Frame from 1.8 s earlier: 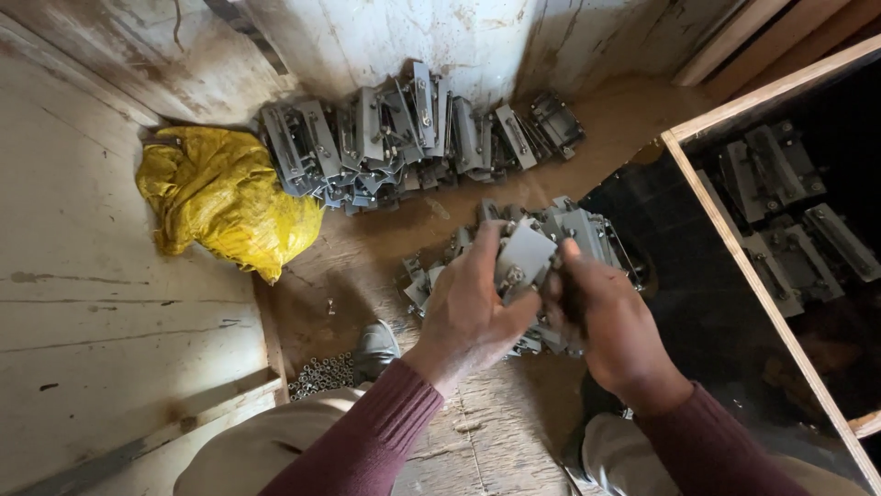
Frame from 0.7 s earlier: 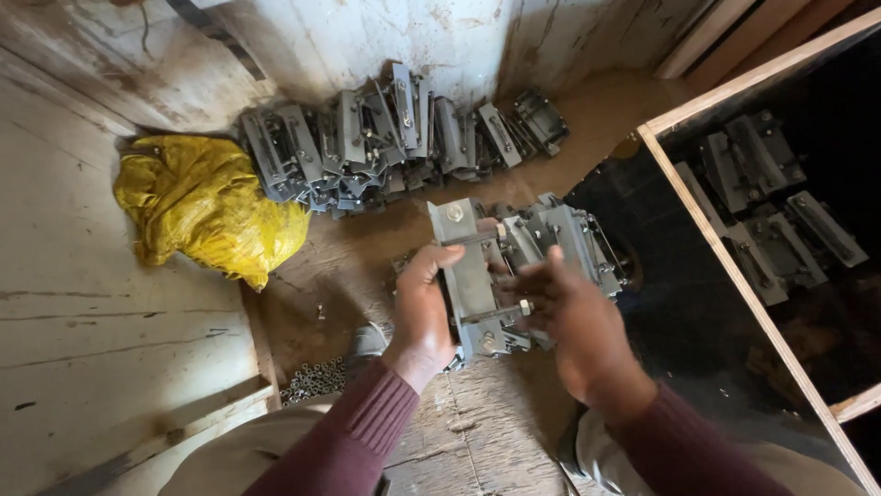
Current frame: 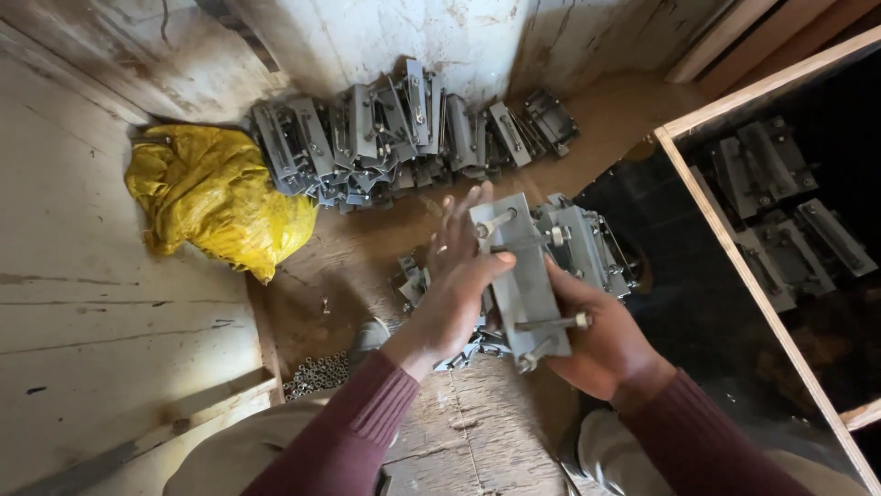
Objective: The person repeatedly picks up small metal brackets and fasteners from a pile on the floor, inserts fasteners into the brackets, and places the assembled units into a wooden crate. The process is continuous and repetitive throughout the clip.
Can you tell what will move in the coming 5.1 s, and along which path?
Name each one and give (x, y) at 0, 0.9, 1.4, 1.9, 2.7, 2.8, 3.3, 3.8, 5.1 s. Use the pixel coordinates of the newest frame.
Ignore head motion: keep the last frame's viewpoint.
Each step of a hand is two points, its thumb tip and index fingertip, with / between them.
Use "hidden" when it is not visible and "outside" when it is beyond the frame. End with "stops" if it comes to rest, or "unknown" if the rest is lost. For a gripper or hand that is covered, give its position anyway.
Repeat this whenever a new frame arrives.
grey metal bracket with bolts: (522, 282) (546, 245) (542, 229) stops
grey metal bracket with bolts: (362, 121) (362, 121) (362, 121) (362, 121) (358, 127) (354, 126) (369, 140) (453, 235) (486, 274)
left hand: (512, 255)/(482, 178) (441, 189)/(458, 203) (465, 208)/(476, 222) (343, 193)/(367, 192) (388, 209)/(406, 215) (387, 209)/(407, 214) (334, 190)/(339, 190) (482, 200)/(461, 207) (508, 239)/(517, 250)
right hand: (547, 261)/(513, 261) (543, 303)/(568, 249) (500, 287)/(525, 230) (439, 255)/(442, 235) (355, 109)/(357, 102) (341, 114)/(347, 106) (366, 121)/(361, 129) (458, 319)/(473, 255) (536, 248)/(526, 272)

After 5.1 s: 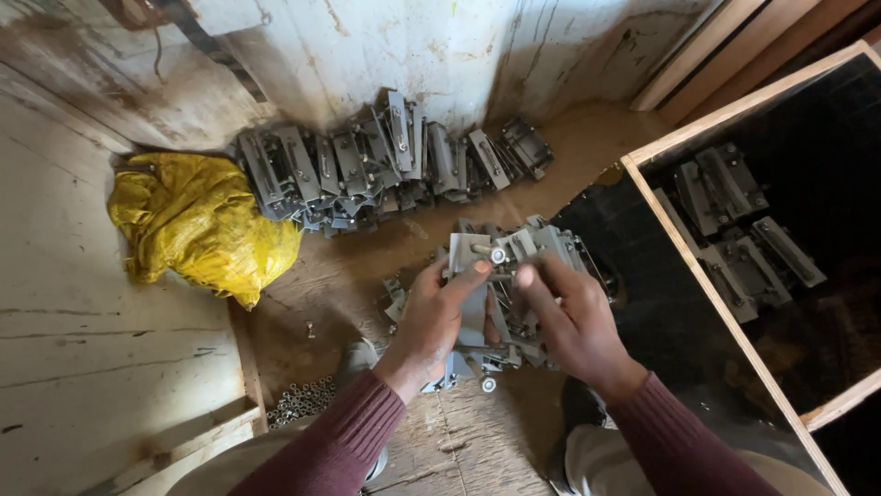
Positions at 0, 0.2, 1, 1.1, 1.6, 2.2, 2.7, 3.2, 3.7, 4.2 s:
grey metal bracket with bolts: (472, 296) (472, 294) (470, 298) (477, 301) (473, 300) (474, 299) (444, 290) stops
left hand: (492, 263)/(500, 272) (488, 258)/(500, 268) (497, 258)/(501, 273) (496, 269)/(503, 281) (488, 263)/(498, 277) (513, 266)/(518, 265) (447, 241)/(461, 267) (441, 244)/(463, 274) (433, 238)/(463, 256) (436, 243)/(462, 261)
right hand: (519, 270)/(509, 293) (512, 280)/(510, 298) (495, 290)/(504, 286) (508, 279)/(507, 308) (494, 295)/(494, 283) (495, 285)/(498, 310) (488, 320)/(495, 323) (491, 309)/(501, 337) (485, 328)/(493, 317) (493, 320)/(500, 337)

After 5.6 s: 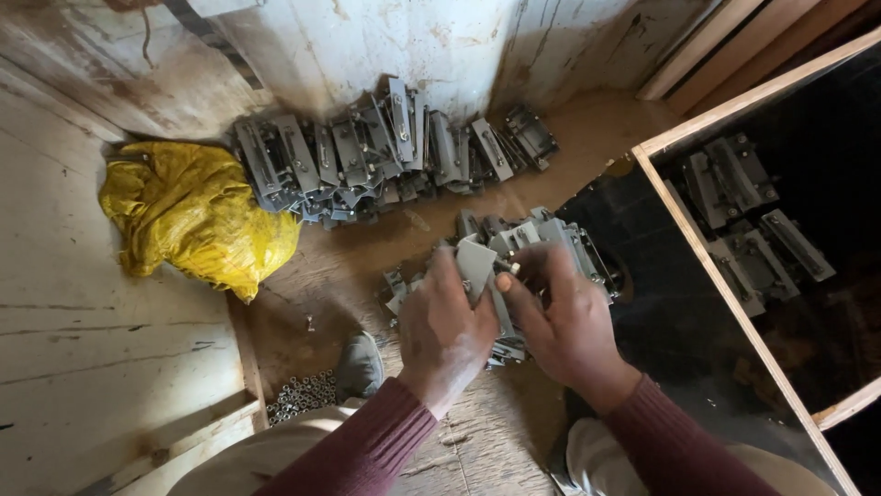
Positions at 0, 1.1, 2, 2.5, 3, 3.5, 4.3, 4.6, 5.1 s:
grey metal bracket with bolts: (475, 269) (482, 276) (482, 276) (488, 279) (488, 280) (458, 274) (427, 286) (429, 289) (432, 295)
left hand: (503, 278)/(468, 260) (493, 295)/(463, 261) (498, 289)/(467, 256) (492, 297)/(469, 265) (513, 289)/(482, 281) (468, 268)/(461, 258) (435, 259)/(445, 262) (435, 257)/(444, 257) (440, 262)/(449, 272)
right hand: (502, 280)/(518, 266) (524, 259)/(505, 304) (503, 278)/(502, 289) (523, 262)/(518, 304) (535, 261)/(518, 319) (505, 284)/(496, 310) (476, 347)/(476, 330) (469, 350)/(470, 323) (476, 359)/(468, 321)

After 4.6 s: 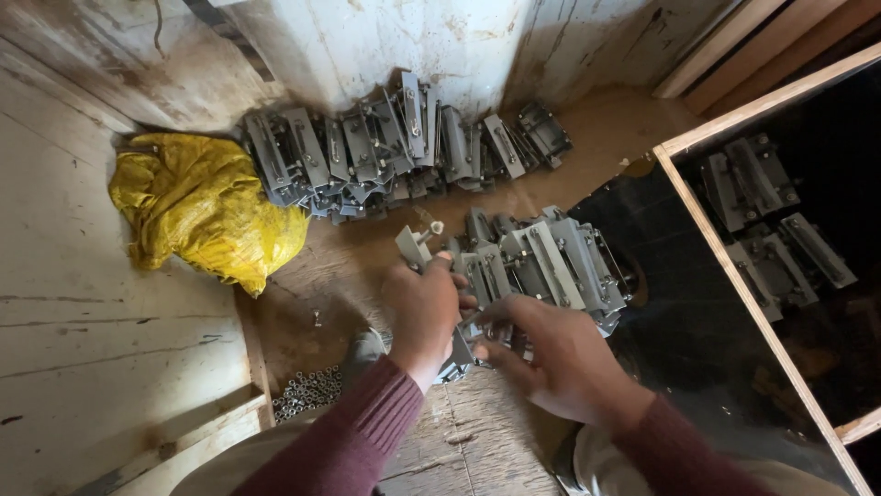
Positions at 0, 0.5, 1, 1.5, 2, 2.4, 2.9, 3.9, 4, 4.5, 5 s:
grey metal bracket with bolts: (438, 289) (442, 296) (445, 298) (447, 300) (449, 302) (443, 298) (442, 294) (493, 375) (486, 392) (482, 366) (483, 364)
left hand: (445, 257)/(454, 257) (449, 262)/(459, 272) (455, 273)/(466, 262) (456, 276)/(464, 268) (455, 273)/(453, 267) (450, 263)/(460, 265) (453, 261)/(462, 264) (530, 384)/(489, 362) (505, 407)/(477, 386) (494, 364)/(451, 351) (498, 359)/(479, 382)
right hand: (479, 353)/(479, 325) (485, 362)/(478, 323) (493, 349)/(485, 333) (483, 354)/(492, 338) (481, 348)/(518, 352) (481, 356)/(491, 349) (483, 345)/(512, 347) (525, 286)/(538, 286) (530, 283)/(542, 281) (551, 293)/(556, 291) (511, 306)/(518, 308)

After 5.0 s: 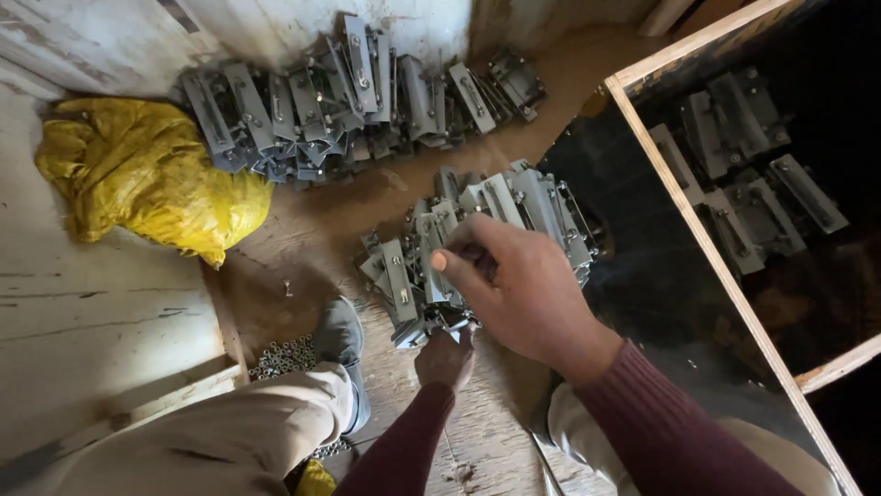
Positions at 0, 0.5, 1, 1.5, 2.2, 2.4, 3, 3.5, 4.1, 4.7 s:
grey metal bracket with bolts: (307, 105) (307, 105) (307, 105) (316, 97) (297, 83) (339, 145) (381, 238) (396, 250) (400, 265) (377, 273)
left hand: (470, 323)/(453, 346) (480, 350)/(467, 356) (439, 180)/(438, 197) (364, 84)/(349, 94) (268, 97)/(262, 84) (284, 107)/(296, 95) (404, 200)/(401, 184) (389, 200)/(379, 177) (396, 224)/(410, 195) (403, 224)/(413, 198)
right hand: (440, 262)/(452, 263) (440, 251)/(460, 253) (446, 241)/(462, 246) (406, 248)/(416, 249) (416, 224)/(419, 229) (406, 205)/(416, 205) (427, 245)/(420, 221) (417, 228)/(427, 199) (433, 220)/(434, 212) (408, 225)/(403, 225)

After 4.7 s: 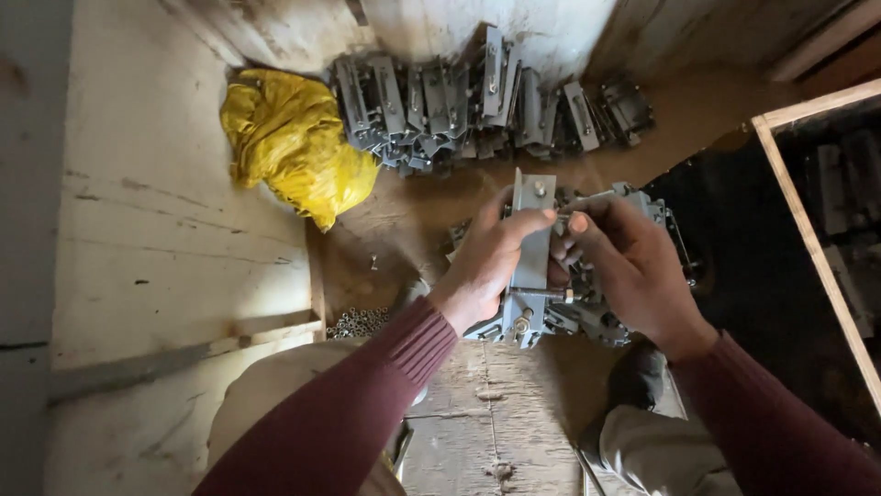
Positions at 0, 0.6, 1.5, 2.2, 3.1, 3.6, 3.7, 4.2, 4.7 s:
grey metal bracket with bolts: (530, 255) (506, 443) (146, 325) (185, 244) (193, 226) (221, 219) (262, 223) (446, 232) (476, 348)
small steel hex nut: hidden hidden hidden hidden hidden hidden hidden (565, 203) (666, 298)
left hand: (567, 216)/(569, 196) (546, 273)/(536, 232) (390, 254)/(407, 234) (334, 259)/(350, 259) (312, 240)/(314, 237) (376, 200)/(384, 206) (402, 194)/(420, 194) (513, 183)/(502, 171) (512, 250)/(513, 234)
right hand: (570, 218)/(554, 219) (542, 265)/(536, 263) (441, 277)/(446, 284) (447, 295)/(447, 295) (403, 290)/(401, 284) (439, 271)/(438, 259) (457, 265)/(456, 252) (574, 208)/(590, 197) (677, 325)/(670, 281)

